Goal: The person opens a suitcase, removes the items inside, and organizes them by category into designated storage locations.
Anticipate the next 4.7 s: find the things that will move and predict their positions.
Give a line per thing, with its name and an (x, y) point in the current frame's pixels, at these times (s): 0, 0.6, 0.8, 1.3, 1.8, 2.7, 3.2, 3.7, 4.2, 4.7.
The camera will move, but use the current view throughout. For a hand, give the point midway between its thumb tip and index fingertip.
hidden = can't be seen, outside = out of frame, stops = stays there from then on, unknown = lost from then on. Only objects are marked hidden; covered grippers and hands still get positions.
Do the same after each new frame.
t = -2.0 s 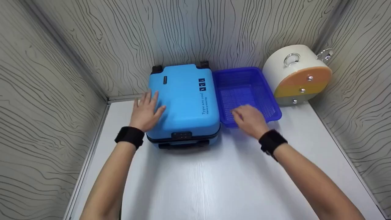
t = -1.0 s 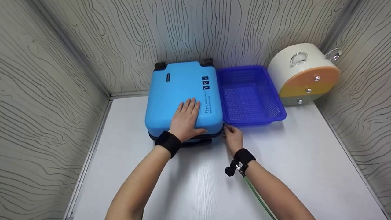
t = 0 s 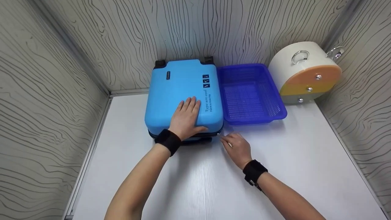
right hand: (225, 144) (208, 148) (210, 148) (211, 147) (190, 150) (201, 124) unknown

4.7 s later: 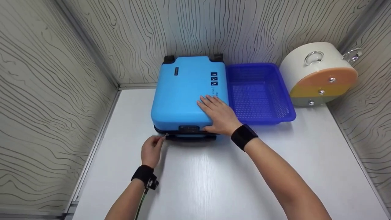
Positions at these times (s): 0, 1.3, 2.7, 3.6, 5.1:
light blue hard-shell suitcase: (191, 98) (190, 98) (192, 97) (190, 99) (177, 104)
left hand: (169, 143) (154, 120) (175, 108) (179, 125) (194, 134)

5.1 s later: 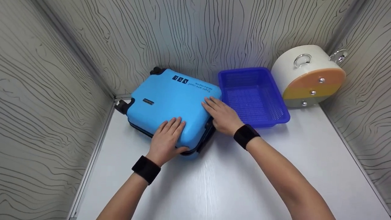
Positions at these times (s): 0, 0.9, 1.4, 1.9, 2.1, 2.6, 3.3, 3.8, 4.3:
light blue hard-shell suitcase: (173, 112) (176, 108) (175, 104) (178, 102) stops
left hand: (191, 141) (154, 121) (163, 121) (167, 119) (167, 118) (182, 133) (196, 138) (185, 139) (165, 140)
right hand: (212, 115) (198, 131) (210, 118) (214, 115) (213, 115) (205, 116) (204, 117) unknown

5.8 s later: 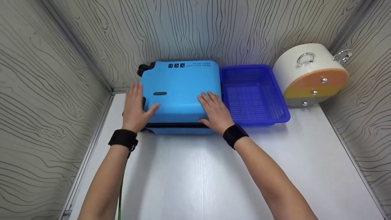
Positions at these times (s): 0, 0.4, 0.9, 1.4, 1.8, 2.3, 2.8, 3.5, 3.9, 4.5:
light blue hard-shell suitcase: (178, 97) (178, 97) (176, 99) (174, 103) (172, 105) (173, 104) (172, 105) (179, 98) (183, 97) (183, 97)
left hand: (153, 100) (172, 110) (172, 114) (173, 118) (156, 117) (151, 119) (154, 122) (183, 118) (193, 114) (216, 142)

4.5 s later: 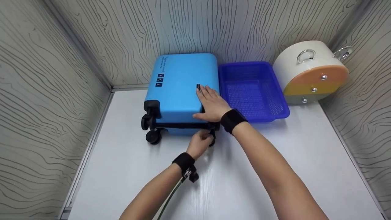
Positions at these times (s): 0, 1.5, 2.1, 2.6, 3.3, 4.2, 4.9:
left hand: (216, 139) (213, 137) (187, 138) (165, 137) (150, 125) (150, 100) unknown

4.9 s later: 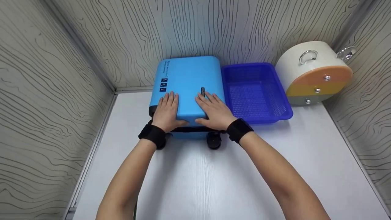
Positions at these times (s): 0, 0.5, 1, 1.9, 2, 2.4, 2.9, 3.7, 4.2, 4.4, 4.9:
light blue hard-shell suitcase: (188, 97) (187, 97) (186, 95) (180, 95) (178, 95) (167, 94) (156, 96) (154, 102) stops
right hand: (201, 113) (229, 101) (228, 95) (210, 89) (210, 102) (217, 131) (217, 132) (217, 132) (217, 132) (215, 132) (213, 131)

